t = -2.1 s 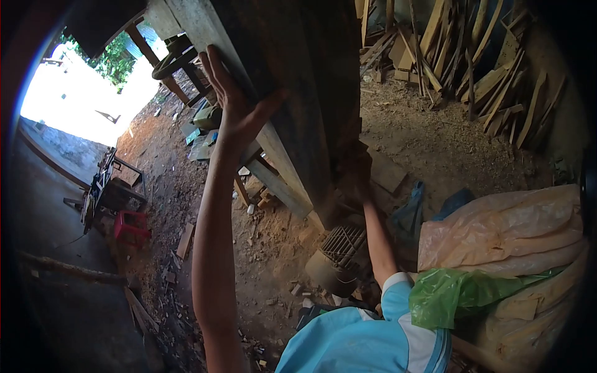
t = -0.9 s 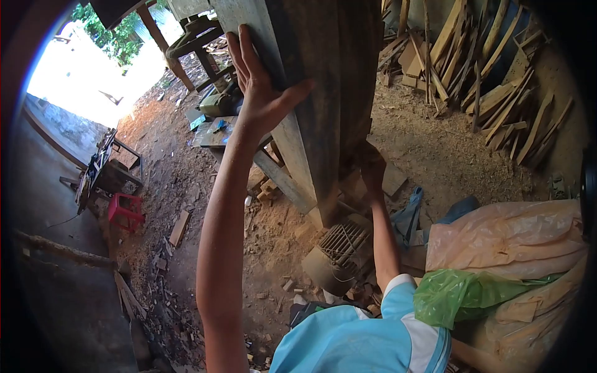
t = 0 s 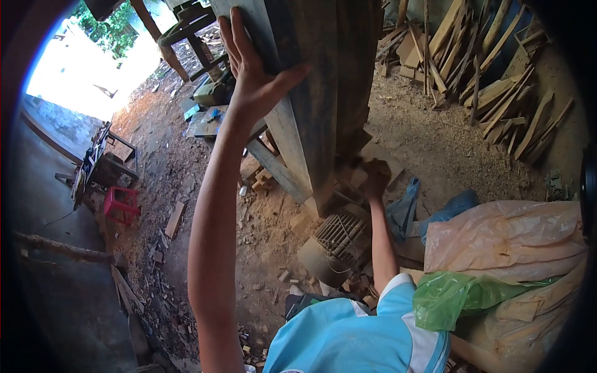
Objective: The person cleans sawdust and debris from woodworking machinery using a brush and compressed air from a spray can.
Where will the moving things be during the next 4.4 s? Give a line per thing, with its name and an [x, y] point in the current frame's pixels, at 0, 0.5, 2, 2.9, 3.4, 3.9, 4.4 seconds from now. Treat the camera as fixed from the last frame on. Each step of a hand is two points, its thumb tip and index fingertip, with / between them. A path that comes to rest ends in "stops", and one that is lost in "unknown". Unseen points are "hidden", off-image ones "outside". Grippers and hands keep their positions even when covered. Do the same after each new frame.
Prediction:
yellow-handled paintbrush: [366, 166] [364, 159] [374, 147] [373, 154] [369, 190] [365, 194] [342, 205]
left hand: [309, 71]/[233, 14] [307, 69]/[233, 13] [300, 67]/[241, 25] [297, 65]/[235, 26] [299, 66]/[236, 31] [295, 69]/[239, 36] [298, 67]/[247, 34]
right hand: [369, 162]/[366, 166] [362, 155]/[364, 154] [370, 142]/[365, 143] [369, 155]/[373, 155] [365, 184]/[366, 188] [368, 189]/[367, 189] [336, 203]/[338, 202]

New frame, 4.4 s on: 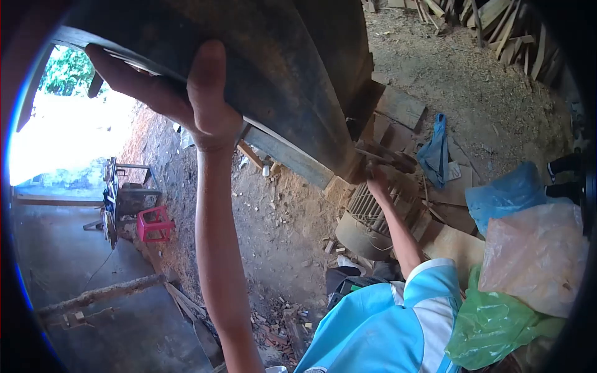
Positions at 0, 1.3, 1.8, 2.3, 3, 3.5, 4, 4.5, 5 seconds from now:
yellow-handled paintbrush: [370, 173] [277, 173] [250, 155] [256, 132] [258, 125] [240, 158] [284, 202] [288, 169] [286, 140]
left hand: [218, 49]/[131, 47] [268, 289]/[268, 284] [236, 213]/[241, 212] [227, 148]/[229, 147] [226, 148]/[233, 149] [223, 148]/[229, 152] [226, 169]/[237, 172] [260, 219]/[263, 219] [273, 184]/[265, 176]
right hand: [363, 172]/[365, 169] [270, 178]/[281, 180] [245, 168]/[255, 166] [254, 137]/[256, 134] [257, 130]/[257, 127] [237, 166]/[240, 159] [281, 208]/[285, 204] [285, 168]/[288, 168] [284, 139]/[286, 138]

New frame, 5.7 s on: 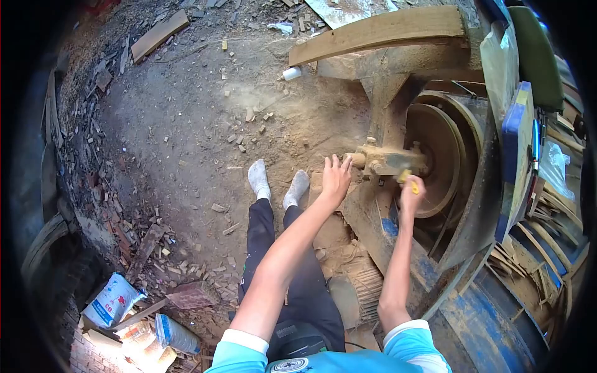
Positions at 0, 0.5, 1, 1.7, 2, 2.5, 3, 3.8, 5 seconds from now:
yellow-handled paintbrush: [409, 181] [406, 176] [363, 178] [359, 168] [341, 146] [339, 141] [424, 164] [398, 206] [391, 216]
left hand: [342, 177]/[350, 158] [342, 179]/[350, 161] [310, 196]/[303, 188] [327, 173]/[325, 165] [350, 163]/[344, 154] [302, 178]/[307, 181] [348, 165]/[343, 151] [256, 191]/[250, 194] [389, 195]/[390, 190]
right hand: [408, 175]/[407, 176] [406, 174]/[402, 174] [358, 183]/[358, 183] [358, 171]/[357, 169] [340, 147]/[339, 146] [319, 130]/[328, 130] [413, 175]/[413, 169] [399, 205]/[400, 204] [391, 215]/[393, 215]

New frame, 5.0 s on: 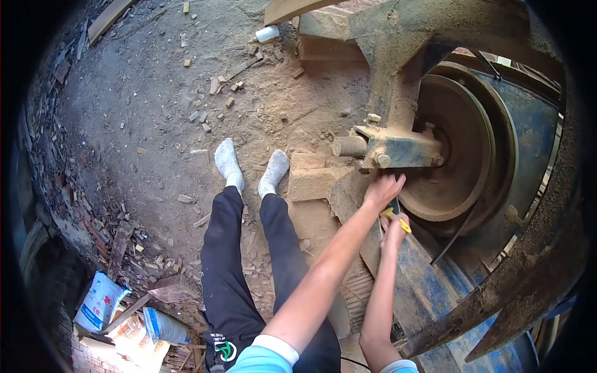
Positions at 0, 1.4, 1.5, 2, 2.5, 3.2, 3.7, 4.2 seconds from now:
yellow-handled paintbrush: [392, 216] [397, 191] [401, 190] [355, 173] [330, 156] [412, 232] [429, 199] [418, 112]
left hand: [391, 190]/[393, 183] [277, 186]/[278, 184] [278, 182]/[283, 177] [320, 140]/[323, 131] [256, 168]/[261, 175] [348, 204]/[346, 198] [386, 211]/[386, 195] [282, 200]/[277, 187]
right hand: [392, 216]/[394, 215] [394, 196]/[396, 198] [395, 194]/[397, 196] [357, 199]/[356, 192] [339, 177]/[338, 173] [409, 240]/[411, 232] [432, 211]/[434, 201] [423, 112]/[421, 110]

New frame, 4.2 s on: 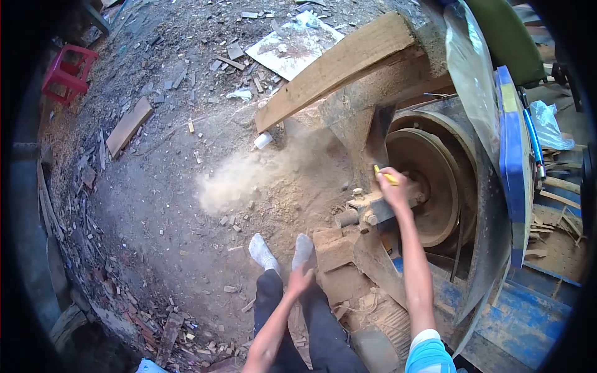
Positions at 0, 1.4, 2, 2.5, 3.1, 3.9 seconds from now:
yellow-handled paintbrush: [383, 174] [382, 132] [384, 130] [386, 133] [383, 127] [380, 174]
left hand: [311, 271]/[305, 262] [347, 221]/[344, 199] stops
right hand: [387, 172]/[385, 171] [385, 121]/[383, 119] [384, 120]/[383, 124] [383, 123]/[382, 125] [380, 116]/[379, 120] [382, 163]/[381, 172]

